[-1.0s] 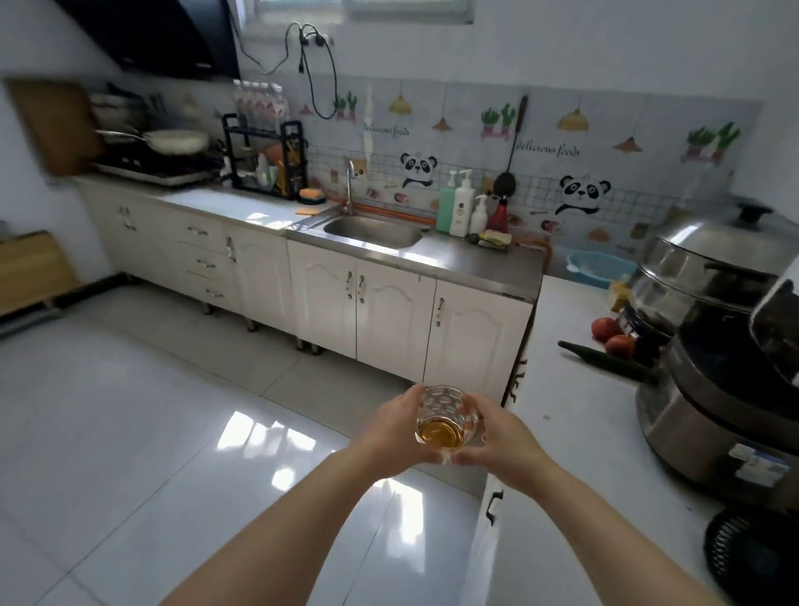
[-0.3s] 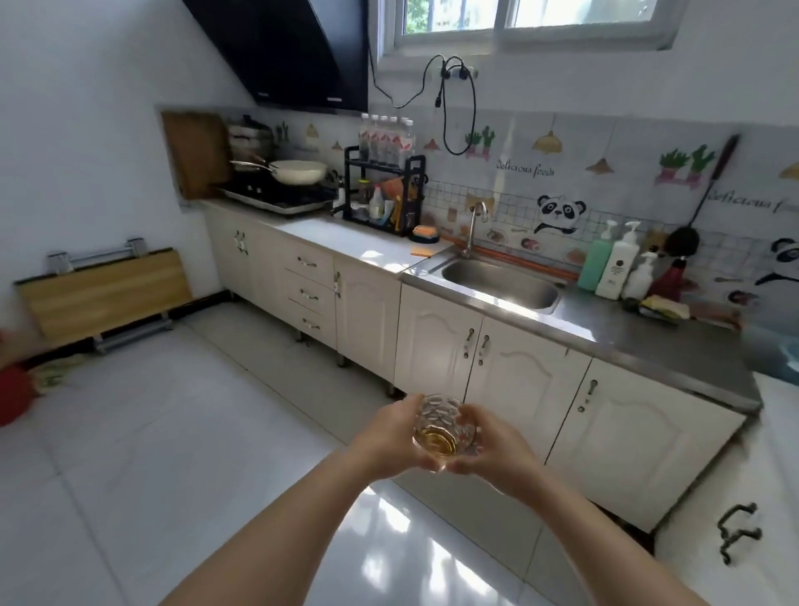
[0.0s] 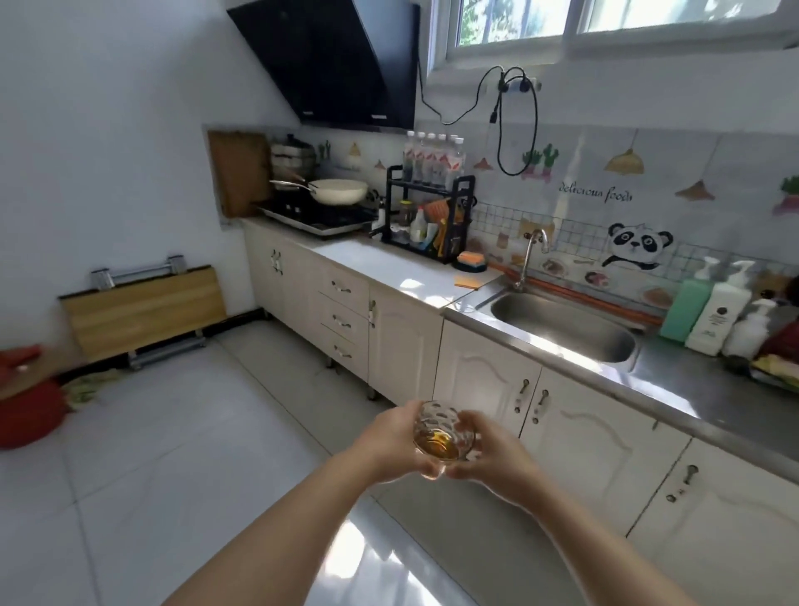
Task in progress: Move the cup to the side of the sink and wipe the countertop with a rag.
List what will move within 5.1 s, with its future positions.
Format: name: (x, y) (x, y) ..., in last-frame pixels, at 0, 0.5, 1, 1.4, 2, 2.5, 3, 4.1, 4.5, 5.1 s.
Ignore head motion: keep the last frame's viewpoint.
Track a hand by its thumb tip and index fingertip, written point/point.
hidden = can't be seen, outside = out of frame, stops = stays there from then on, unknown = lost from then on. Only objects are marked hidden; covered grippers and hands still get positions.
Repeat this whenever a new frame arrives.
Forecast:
clear glass cup: (442, 434) (396, 297) (397, 249) (416, 245) (429, 252) (429, 255) stops
orange rag: (468, 284) (468, 284) (468, 284) (468, 284) (468, 284) (468, 284) (468, 284) (460, 281) (455, 283) (487, 275)
left hand: (447, 475)/(437, 408) (398, 315)/(389, 284) (397, 264)/(397, 247) (414, 255)/(416, 243) (427, 259)/(431, 249) (425, 265)/(432, 255) (425, 268)/(429, 255) (416, 288)/(415, 288) (417, 284)/(415, 288) (457, 271)/(467, 266)
right hand: (440, 471)/(450, 414) (397, 315)/(402, 290) (393, 263)/(405, 249) (412, 257)/(424, 247) (425, 261)/(437, 254) (420, 263)/(435, 259) (425, 268)/(441, 262) (445, 274)/(455, 276) (448, 279)/(450, 281) (479, 269)/(478, 269)

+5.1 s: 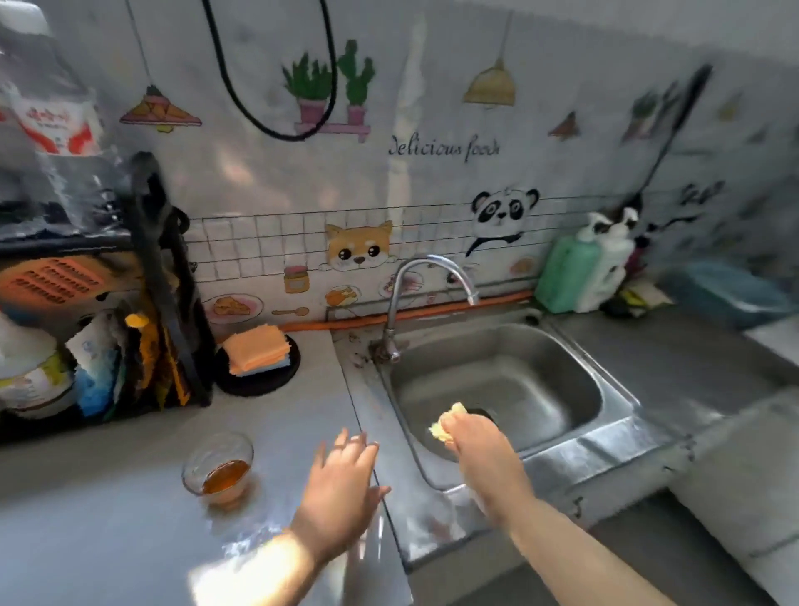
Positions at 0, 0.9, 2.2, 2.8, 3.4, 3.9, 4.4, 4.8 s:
orange rag: (447, 424) outside outside outside outside outside outside outside
left hand: (388, 475)/(377, 429) outside outside outside outside outside outside outside

